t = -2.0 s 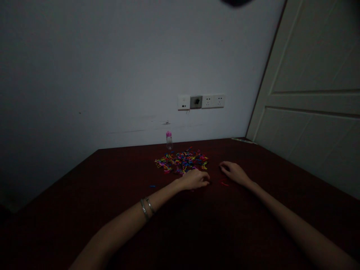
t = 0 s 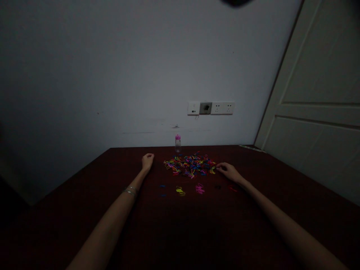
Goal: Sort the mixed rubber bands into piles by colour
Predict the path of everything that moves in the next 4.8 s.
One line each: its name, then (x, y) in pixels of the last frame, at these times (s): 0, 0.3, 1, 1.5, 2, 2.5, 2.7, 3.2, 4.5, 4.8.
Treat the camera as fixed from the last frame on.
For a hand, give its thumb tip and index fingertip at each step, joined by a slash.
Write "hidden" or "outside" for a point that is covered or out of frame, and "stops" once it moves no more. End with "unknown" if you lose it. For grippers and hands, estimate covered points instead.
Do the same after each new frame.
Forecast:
black rubber band: (217, 168) (217, 169) (217, 183) (217, 186) hidden hidden hidden hidden hidden hidden
left hand: (153, 155)/(154, 155) (153, 155)/(153, 155) (153, 155)/(153, 155) (153, 155)/(154, 156) (163, 160)/(163, 161) (180, 174)/(183, 173) (180, 175)/(182, 174) (181, 174)/(181, 175) (203, 168)/(199, 172) (174, 154)/(173, 160)
right hand: (217, 168)/(216, 169) (218, 168)/(217, 170) (218, 180)/(219, 181) (223, 173)/(221, 175) (228, 169)/(226, 171) (227, 171)/(225, 173) stops

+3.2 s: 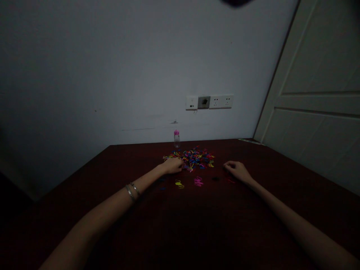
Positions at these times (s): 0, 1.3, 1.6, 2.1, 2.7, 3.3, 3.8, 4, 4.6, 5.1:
red rubber band: hidden hidden hidden hidden hidden hidden (168, 163) (169, 163) (214, 161) (228, 177)
left hand: (180, 169)/(181, 170) (202, 162)/(198, 166) (173, 150)/(173, 155) (164, 148)/(166, 153) (151, 150)/(153, 155) (152, 151)/(154, 157) stops
right hand: (225, 165)/(224, 167) (225, 166)/(223, 167) (225, 166)/(223, 167) (225, 166)/(223, 167) (199, 161)/(197, 162) (173, 164)/(172, 163) (169, 163)/(170, 163) (169, 162)/(171, 163) (215, 160)/(215, 163) (230, 175)/(230, 177)

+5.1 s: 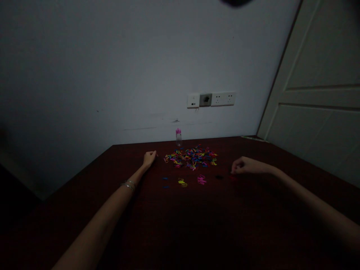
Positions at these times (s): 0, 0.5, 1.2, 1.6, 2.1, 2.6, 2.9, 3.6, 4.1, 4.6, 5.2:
blue rubber band: hidden hidden (204, 165) (203, 164) (185, 163) (167, 180) stops
left hand: (156, 151)/(157, 156) (160, 150)/(160, 154) (202, 167)/(202, 166) (201, 165)/(201, 165) (182, 165)/(183, 166) (163, 181)/(165, 182) (161, 182)/(162, 182) (156, 153)/(157, 154) stops
right hand: (233, 173)/(234, 175) (235, 163)/(234, 165) (235, 163)/(235, 166) (235, 164)/(234, 166) (236, 164)/(235, 166) (235, 164)/(235, 166) (235, 164)/(234, 166) (236, 164)/(235, 167) (218, 163)/(216, 164) (199, 162)/(195, 163) (201, 164)/(196, 165)

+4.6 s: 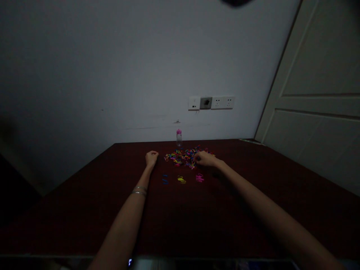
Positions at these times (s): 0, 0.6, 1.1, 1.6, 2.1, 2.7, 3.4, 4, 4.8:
blue rubber band: (196, 161) (195, 163) (168, 174) (165, 178) hidden hidden hidden hidden hidden
black rubber band: hidden hidden hidden hidden hidden (167, 160) (168, 157) (217, 171) (215, 176)
left hand: (157, 154)/(158, 154) (158, 154)/(159, 154) (158, 154)/(159, 154) (158, 154)/(159, 154) (163, 156)/(162, 157) (168, 162)/(167, 161) (169, 156)/(169, 157) (216, 170)/(218, 171) (205, 157)/(205, 158)
right hand: (198, 162)/(194, 163) (199, 164)/(195, 165) (176, 173)/(170, 172) (186, 162)/(182, 162) (227, 159)/(224, 158) (225, 160)/(223, 160) stops

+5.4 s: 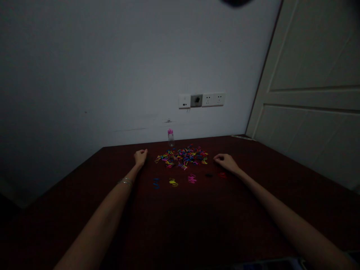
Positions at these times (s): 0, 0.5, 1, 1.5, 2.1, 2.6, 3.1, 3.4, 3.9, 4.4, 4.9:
yellow rubber band: (205, 162) (205, 162) (206, 162) (207, 161) (193, 163) (176, 179) (174, 180) (174, 180) hidden hidden hidden
left hand: (147, 149)/(148, 153) (146, 150)/(148, 154) (147, 152)/(149, 155) (148, 152)/(149, 155) (149, 152)/(150, 156) (149, 152)/(150, 156) (150, 153)/(151, 156) (151, 153)/(152, 157) (165, 156)/(162, 159) (185, 171)/(183, 170) (184, 167)/(183, 167)
right hand: (216, 160)/(214, 160) (208, 164)/(207, 163) (208, 163)/(208, 164) (209, 163)/(208, 164) (195, 164)/(194, 166) (180, 178)/(176, 179) (206, 156)/(205, 158) (219, 159)/(217, 159) stops

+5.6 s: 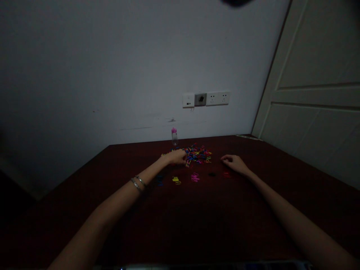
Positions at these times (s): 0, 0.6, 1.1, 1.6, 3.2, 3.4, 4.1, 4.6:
left hand: (184, 163)/(184, 164) (185, 161)/(188, 162) (186, 160)/(190, 161) (188, 166)/(193, 162) unknown
right hand: (224, 161)/(221, 161) (224, 161)/(221, 161) (224, 161)/(221, 161) (224, 162)/(221, 162) (214, 163)/(211, 160) (212, 163)/(210, 162) (213, 159)/(211, 159) (214, 158)/(211, 157)

